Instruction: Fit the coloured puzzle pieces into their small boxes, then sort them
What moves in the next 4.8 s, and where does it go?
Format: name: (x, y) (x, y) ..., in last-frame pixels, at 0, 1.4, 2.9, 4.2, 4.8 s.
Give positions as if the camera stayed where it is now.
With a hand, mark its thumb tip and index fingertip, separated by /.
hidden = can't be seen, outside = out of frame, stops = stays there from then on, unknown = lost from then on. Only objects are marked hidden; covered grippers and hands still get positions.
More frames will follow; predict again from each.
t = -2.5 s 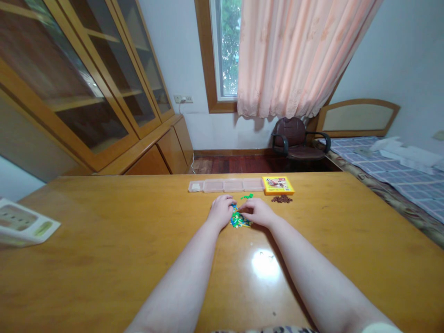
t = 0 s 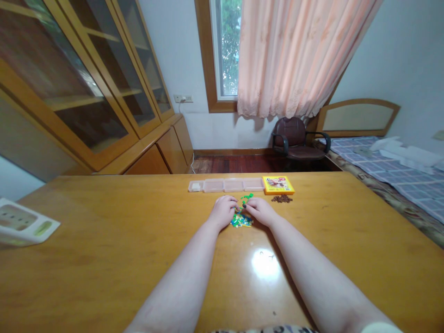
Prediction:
right hand: (244, 206)/(248, 215) (242, 209)/(244, 217) (239, 213)/(235, 212) (246, 207)/(241, 208) (244, 208)/(246, 215)

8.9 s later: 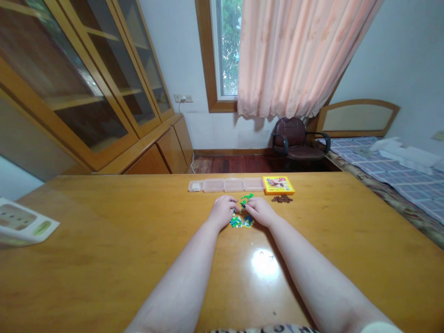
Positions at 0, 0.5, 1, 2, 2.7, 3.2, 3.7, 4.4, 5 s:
left hand: (231, 209)/(239, 212) (234, 210)/(243, 209) (230, 208)/(240, 206) (227, 204)/(235, 205) (227, 204)/(235, 204) (227, 204)/(235, 204) (227, 204)/(235, 204) (227, 204)/(235, 204) (234, 209)/(241, 205)
right hand: (244, 206)/(245, 215) (242, 210)/(244, 219) (241, 216)/(242, 222) (242, 221)/(235, 223) (243, 218)/(235, 219) (241, 219)/(233, 218) (241, 222)/(234, 224) (241, 220)/(235, 222) (248, 202)/(250, 211)

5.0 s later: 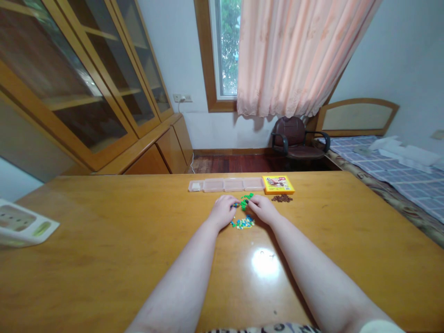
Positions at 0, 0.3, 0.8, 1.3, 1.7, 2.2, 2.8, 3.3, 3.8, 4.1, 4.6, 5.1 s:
pile of mixed-colour puzzle pieces: (241, 222) (244, 222) (237, 213) (230, 209) (227, 211) (230, 212) stops
pile of green puzzle pieces: (246, 201) (246, 201) (246, 201) (247, 200) (250, 198) (253, 196) stops
left hand: (234, 208)/(241, 204) (250, 226)/(254, 213) (260, 238)/(253, 215) (247, 219)/(234, 203) (222, 200)/(216, 189) (229, 203)/(235, 197) (224, 193)/(229, 191) (227, 197)/(231, 193) (230, 204)/(236, 197) (228, 204)/(235, 198) (228, 206)/(237, 206) (226, 204)/(236, 203)
right hand: (248, 202)/(250, 211) (256, 195)/(260, 204) (263, 194)/(263, 202) (247, 208)/(238, 199) unknown

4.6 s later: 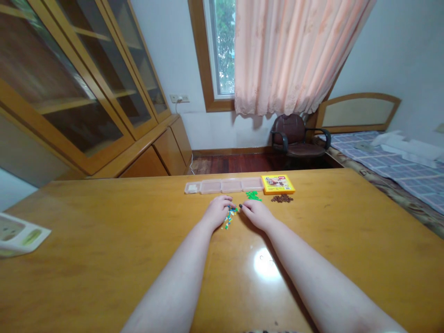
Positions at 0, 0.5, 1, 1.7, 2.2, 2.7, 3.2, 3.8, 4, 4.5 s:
pile of mixed-colour puzzle pieces: (230, 216) (230, 216) (230, 216) (229, 209) (229, 205) (227, 208) stops
left hand: (226, 207)/(235, 207) (224, 206)/(234, 204) (226, 206)/(235, 200) (240, 218)/(243, 204) (231, 203)/(233, 193) (220, 193)/(226, 195) (222, 195)/(223, 204) (223, 210)/(224, 211) (218, 219)/(224, 215) (216, 221)/(225, 217)
right hand: (242, 206)/(244, 214) (244, 208)/(239, 208) (242, 210)/(243, 217) (248, 198)/(247, 206) (239, 208)/(235, 209) (239, 212)/(236, 213) (235, 227)/(228, 224) (235, 225)/(228, 220) (236, 224)/(230, 223) (235, 224)/(228, 220)

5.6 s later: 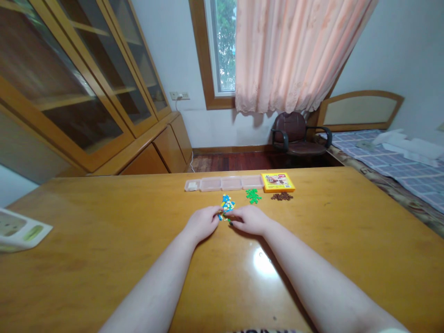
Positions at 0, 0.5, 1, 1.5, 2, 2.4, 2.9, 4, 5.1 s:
right hand: (233, 223)/(226, 217) (236, 216)/(238, 220) (238, 215)/(232, 210) (239, 213)/(233, 209) (238, 215)/(231, 212) (238, 215)/(234, 216) (237, 217)/(230, 209) (241, 214)/(233, 213) (236, 218)/(231, 215)

